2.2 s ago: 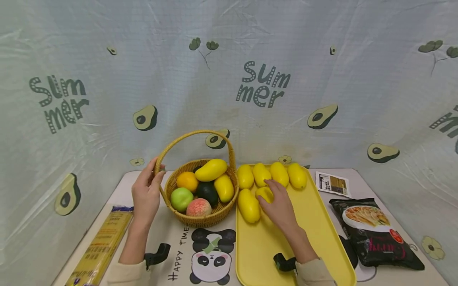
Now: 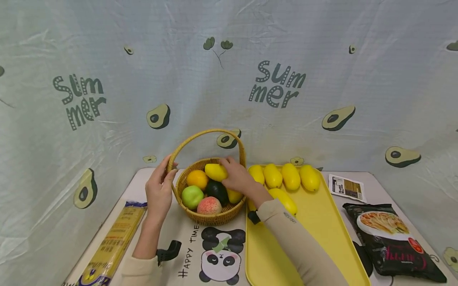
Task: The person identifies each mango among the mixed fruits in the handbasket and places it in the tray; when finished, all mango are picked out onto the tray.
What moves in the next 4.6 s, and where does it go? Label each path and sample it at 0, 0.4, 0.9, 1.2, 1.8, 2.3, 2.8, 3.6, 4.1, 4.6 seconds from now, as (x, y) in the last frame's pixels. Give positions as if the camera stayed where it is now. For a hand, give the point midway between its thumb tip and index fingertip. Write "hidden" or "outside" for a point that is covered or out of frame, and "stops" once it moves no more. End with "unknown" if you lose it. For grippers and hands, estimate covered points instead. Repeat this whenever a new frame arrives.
yellow mango: (218, 172) (224, 177) (238, 180) (256, 182) (298, 189) (305, 199) (304, 204) stops
right hand: (218, 171) (221, 176) (237, 180) (253, 183) (296, 187) (304, 197) (302, 198) (279, 191) (236, 185) (222, 190)

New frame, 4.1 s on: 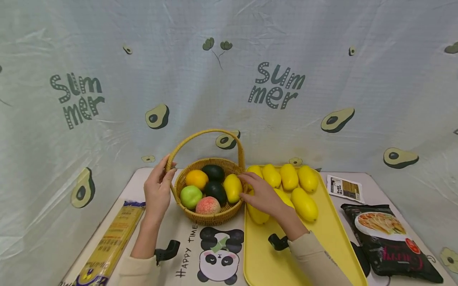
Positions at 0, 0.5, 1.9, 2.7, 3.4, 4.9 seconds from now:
yellow mango: (232, 188) (231, 188) (229, 186) (234, 182) (249, 185) (320, 204)
right hand: (235, 186) (221, 190) (221, 185) (228, 182) (248, 184) (319, 202)

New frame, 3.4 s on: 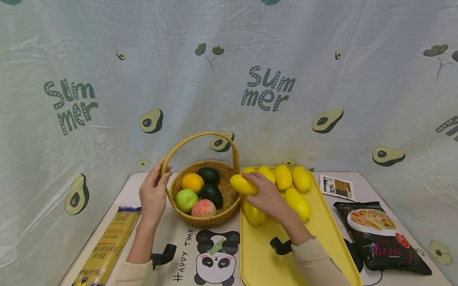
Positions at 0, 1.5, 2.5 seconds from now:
yellow mango: (244, 185) (313, 202) (308, 202)
right hand: (243, 185) (312, 201) (305, 202)

